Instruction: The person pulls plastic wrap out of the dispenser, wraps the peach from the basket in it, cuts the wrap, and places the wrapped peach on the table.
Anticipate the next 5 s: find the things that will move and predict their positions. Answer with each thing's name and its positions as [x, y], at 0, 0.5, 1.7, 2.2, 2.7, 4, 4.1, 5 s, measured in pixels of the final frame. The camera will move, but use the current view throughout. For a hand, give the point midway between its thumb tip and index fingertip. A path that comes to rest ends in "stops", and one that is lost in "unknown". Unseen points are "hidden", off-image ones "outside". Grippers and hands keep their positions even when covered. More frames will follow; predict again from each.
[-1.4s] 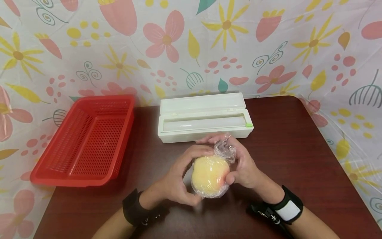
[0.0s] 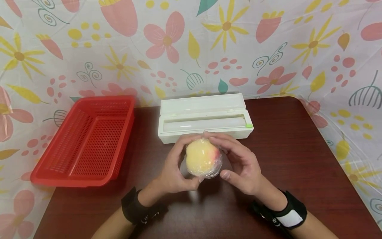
plastic-wrapped yellow peach: [203, 158] [204, 155] [204, 166] [205, 161] [203, 154] [203, 154] [203, 154] [203, 157]
left hand: [207, 159] [209, 155] [217, 164] [216, 157] [212, 154] [209, 156] [208, 156] [204, 155]
right hand: [221, 155] [214, 154] [216, 150] [216, 147] [212, 147] [210, 151] [210, 151] [212, 157]

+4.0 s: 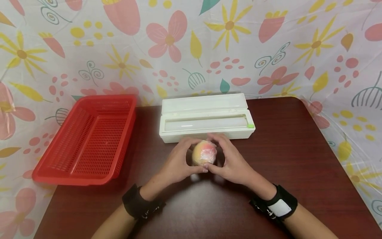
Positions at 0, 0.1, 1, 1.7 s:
right hand: [212, 150] [211, 151] [213, 157] [214, 158]

